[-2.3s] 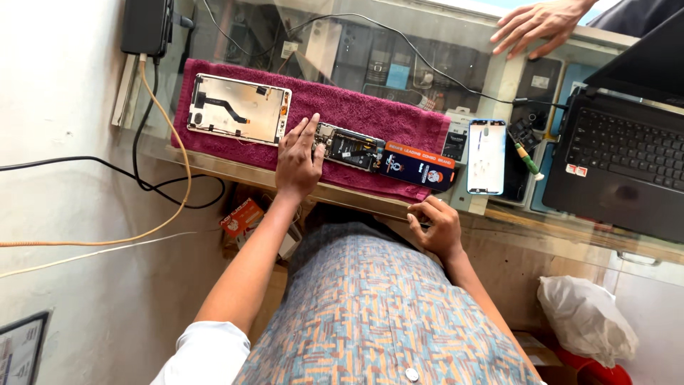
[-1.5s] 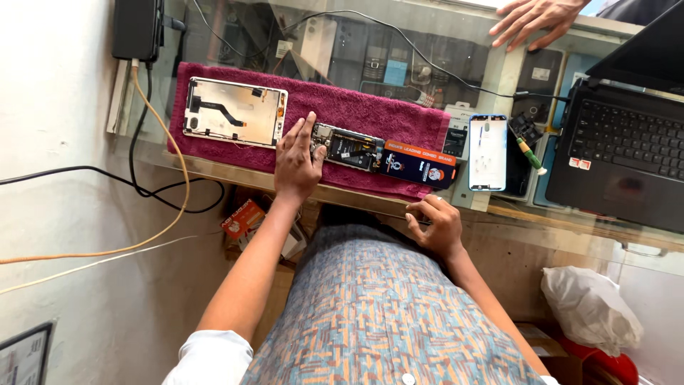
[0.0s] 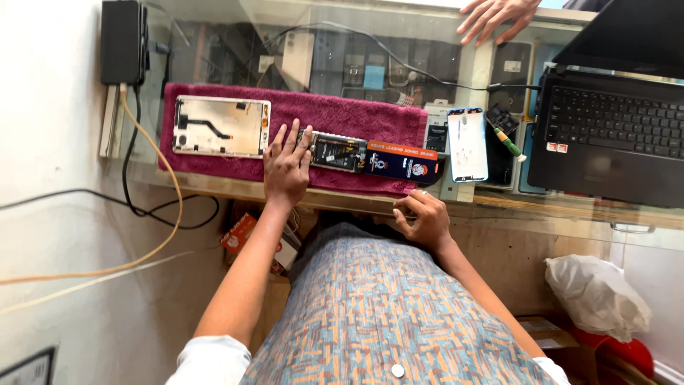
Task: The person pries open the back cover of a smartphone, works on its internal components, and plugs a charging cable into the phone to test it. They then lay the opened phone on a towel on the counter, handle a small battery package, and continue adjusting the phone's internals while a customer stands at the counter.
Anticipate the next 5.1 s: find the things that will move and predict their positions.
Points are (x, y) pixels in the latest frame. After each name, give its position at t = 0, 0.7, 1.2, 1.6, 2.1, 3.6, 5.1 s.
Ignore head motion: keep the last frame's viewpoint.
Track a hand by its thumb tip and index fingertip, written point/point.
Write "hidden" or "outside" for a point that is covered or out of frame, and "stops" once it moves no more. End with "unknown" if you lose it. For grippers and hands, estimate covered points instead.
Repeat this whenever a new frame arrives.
left hand: (310, 145)/(313, 119) (309, 147)/(311, 121) (309, 147)/(311, 122) (309, 147)/(311, 121) (310, 148)/(311, 122) (314, 150)/(313, 121) (358, 170)/(355, 137)

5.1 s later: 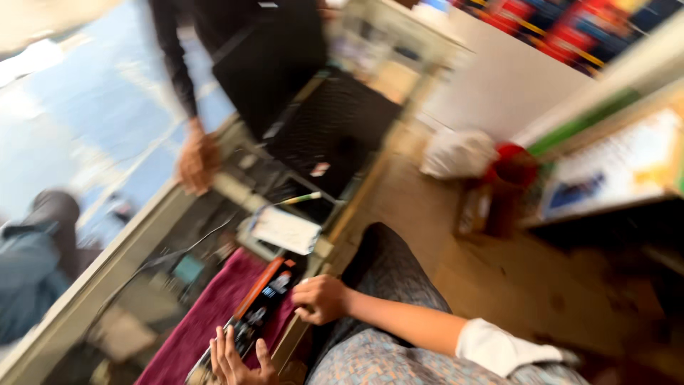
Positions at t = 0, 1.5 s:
left hand: (259, 330)/(227, 320) (500, 246)/(504, 240)
right hand: (297, 312)/(299, 304) (504, 238)/(493, 237)

